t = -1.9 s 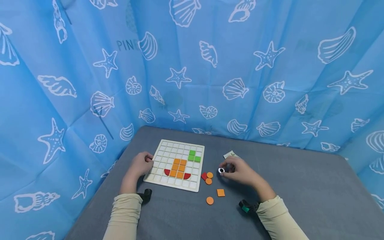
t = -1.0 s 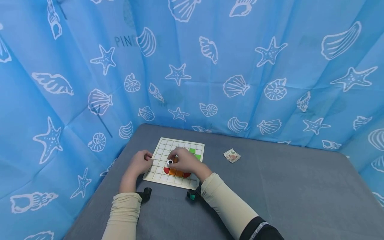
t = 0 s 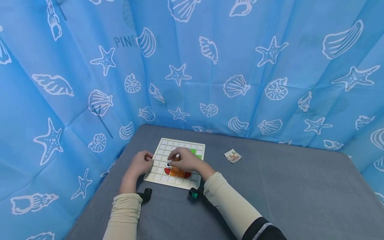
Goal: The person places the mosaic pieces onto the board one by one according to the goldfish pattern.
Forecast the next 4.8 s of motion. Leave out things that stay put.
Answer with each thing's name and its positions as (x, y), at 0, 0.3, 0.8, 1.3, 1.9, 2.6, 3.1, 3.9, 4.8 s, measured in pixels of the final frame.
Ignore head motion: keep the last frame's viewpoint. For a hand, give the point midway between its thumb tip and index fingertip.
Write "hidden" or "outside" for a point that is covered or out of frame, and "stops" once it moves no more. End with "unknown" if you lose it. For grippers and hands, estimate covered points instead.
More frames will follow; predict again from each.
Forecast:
orange square tile: (221, 192) (221, 192) (221, 192) (221, 192) (222, 192) (221, 192) (214, 182) (178, 160) (170, 158)
right hand: (173, 162) (184, 160) (209, 173) (221, 187) (224, 193) (223, 194) (216, 184) (181, 161) (175, 157)

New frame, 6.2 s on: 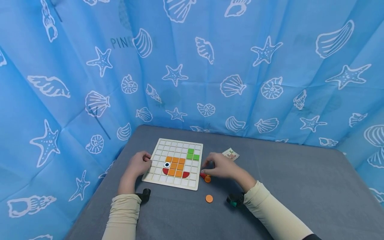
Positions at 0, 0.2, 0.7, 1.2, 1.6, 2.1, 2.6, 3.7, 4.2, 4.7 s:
red quarter-circle tile: (203, 175) (203, 175) (203, 173) (203, 173) (202, 171) (197, 166) (180, 157) (171, 152) stops
right hand: (207, 170) (208, 174) (206, 176) (205, 175) (205, 172) (199, 168) (183, 158) (174, 153) stops

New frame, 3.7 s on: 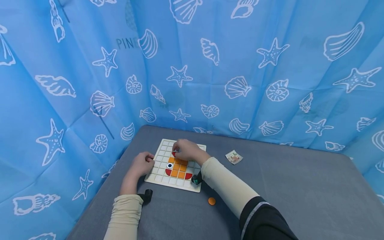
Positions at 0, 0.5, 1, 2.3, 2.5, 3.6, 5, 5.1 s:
orange round tile: (212, 174) (212, 174) (212, 174) (212, 174) (213, 175) (211, 173) (160, 170) (160, 170)
right hand: (177, 154) (176, 155) (177, 155) (214, 177) (215, 176) (213, 175) (161, 172) (161, 172)

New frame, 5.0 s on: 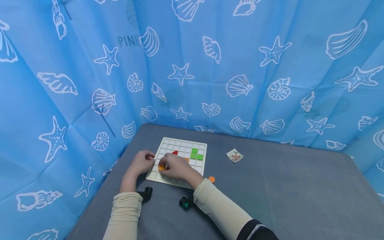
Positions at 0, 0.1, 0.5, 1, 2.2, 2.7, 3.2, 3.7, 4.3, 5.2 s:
orange round tile: (212, 179) (212, 179) (212, 179) hidden (212, 180) (211, 180) (210, 179) (197, 172) (171, 162) (158, 161)
right hand: (163, 170) (162, 170) (163, 170) (179, 162) (212, 180) (214, 181) (212, 181) (198, 173) (172, 163) (160, 162)

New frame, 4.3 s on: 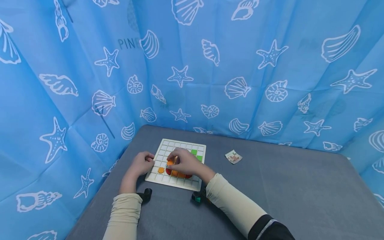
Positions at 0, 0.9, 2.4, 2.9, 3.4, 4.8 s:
orange round tile: (170, 163) (158, 162) stops
right hand: (171, 164) (159, 163) (187, 161) (213, 186) (215, 200) (212, 196)

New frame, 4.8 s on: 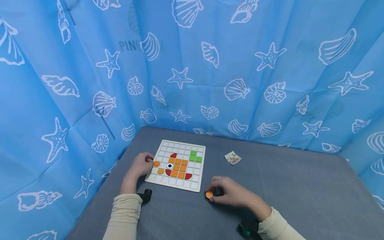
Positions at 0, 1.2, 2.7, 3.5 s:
orange round tile: (209, 195) (171, 160) (161, 153) (161, 153)
right hand: (211, 196) (174, 161) (166, 152) (222, 160)

